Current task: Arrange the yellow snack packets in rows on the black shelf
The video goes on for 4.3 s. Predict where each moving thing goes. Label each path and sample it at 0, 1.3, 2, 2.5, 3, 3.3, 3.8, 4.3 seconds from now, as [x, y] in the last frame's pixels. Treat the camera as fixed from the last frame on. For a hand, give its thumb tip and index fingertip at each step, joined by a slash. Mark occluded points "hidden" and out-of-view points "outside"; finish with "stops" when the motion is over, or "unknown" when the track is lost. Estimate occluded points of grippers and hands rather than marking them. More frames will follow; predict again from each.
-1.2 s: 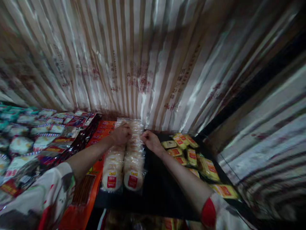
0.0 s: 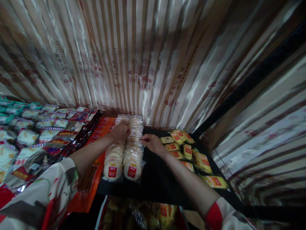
left hand: [128, 131]/[128, 133] [129, 140]/[129, 141] [129, 140]/[129, 141] [130, 145]/[128, 147] [130, 146]/[129, 146] [128, 149]/[127, 147] [127, 149]/[129, 146] [120, 197]/[121, 183]
right hand: [140, 142]/[140, 142] [142, 142]/[142, 143] [142, 148]/[139, 150] [140, 151]/[142, 154] [141, 151]/[141, 153] [140, 154]/[145, 156] [139, 160]/[141, 163] [135, 176]/[133, 170]

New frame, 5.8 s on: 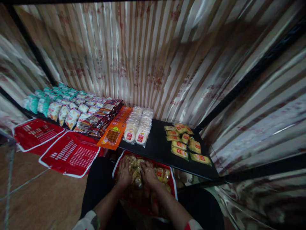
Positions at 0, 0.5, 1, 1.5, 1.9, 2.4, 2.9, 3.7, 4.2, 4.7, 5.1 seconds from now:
yellow snack packet with red label: hidden hidden hidden hidden hidden hidden [146, 164] [162, 150] [165, 129] [158, 119] [156, 118]
left hand: [129, 172]/[128, 160] [130, 172]/[130, 162] [132, 170]/[133, 164] [128, 168]/[130, 159] [129, 167]/[130, 161] [126, 165]/[125, 162] [144, 159]/[141, 159] [161, 151]/[156, 151] [160, 137]/[156, 133] [158, 125]/[155, 124] [158, 125]/[155, 123]
right hand: [143, 171]/[140, 163] [145, 172]/[140, 169] [142, 171]/[139, 163] [139, 170]/[136, 167] [142, 172]/[137, 170] [143, 171]/[138, 167] [150, 169]/[147, 162] [166, 149]/[164, 146] [165, 130]/[166, 131] [160, 119]/[160, 118] [157, 118]/[158, 117]

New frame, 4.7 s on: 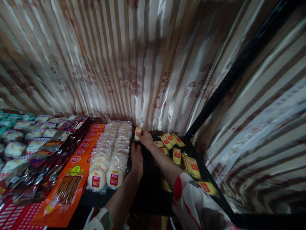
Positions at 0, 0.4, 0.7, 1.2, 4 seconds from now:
left hand: [138, 145]/[135, 142] [138, 145]/[134, 140] [139, 146]/[135, 141] [134, 156]/[134, 149] [98, 173]/[106, 160]
right hand: [139, 134]/[140, 131] [137, 132]/[138, 129] [137, 131]/[138, 130] [134, 134]/[132, 131] [132, 130]/[129, 127]

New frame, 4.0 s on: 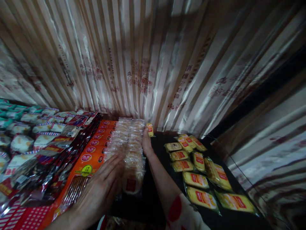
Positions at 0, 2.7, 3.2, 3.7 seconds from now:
left hand: [116, 179]/[125, 164] [105, 169]/[110, 152] [108, 167]/[111, 151] [105, 171]/[106, 152]

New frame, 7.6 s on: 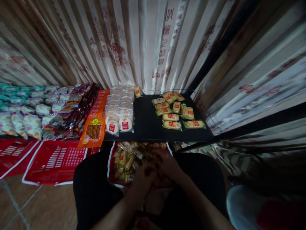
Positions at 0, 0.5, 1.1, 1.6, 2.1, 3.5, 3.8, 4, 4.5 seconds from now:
yellow snack packet with red label: hidden hidden [138, 155] [148, 149] [150, 117] [138, 94] [139, 94] [139, 93] [138, 96]
left hand: [155, 175]/[158, 172] [130, 151]/[131, 147] [135, 160]/[137, 154] [145, 153]/[145, 150] [146, 128]/[146, 123] [142, 98]/[140, 96] unknown
right hand: [155, 156]/[151, 154] [140, 153]/[137, 144] [142, 158]/[138, 153] [150, 154]/[148, 152] [153, 118]/[152, 118] [141, 96]/[141, 96] [141, 97]/[141, 96] [141, 96]/[142, 95] [145, 102]/[144, 100]

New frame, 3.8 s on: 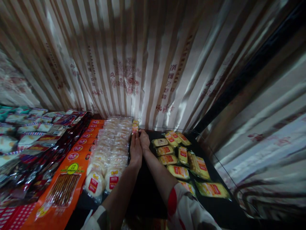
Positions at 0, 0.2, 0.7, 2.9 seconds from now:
right hand: [138, 133]/[138, 132] [138, 133]/[139, 131] [143, 142]/[142, 139] outside

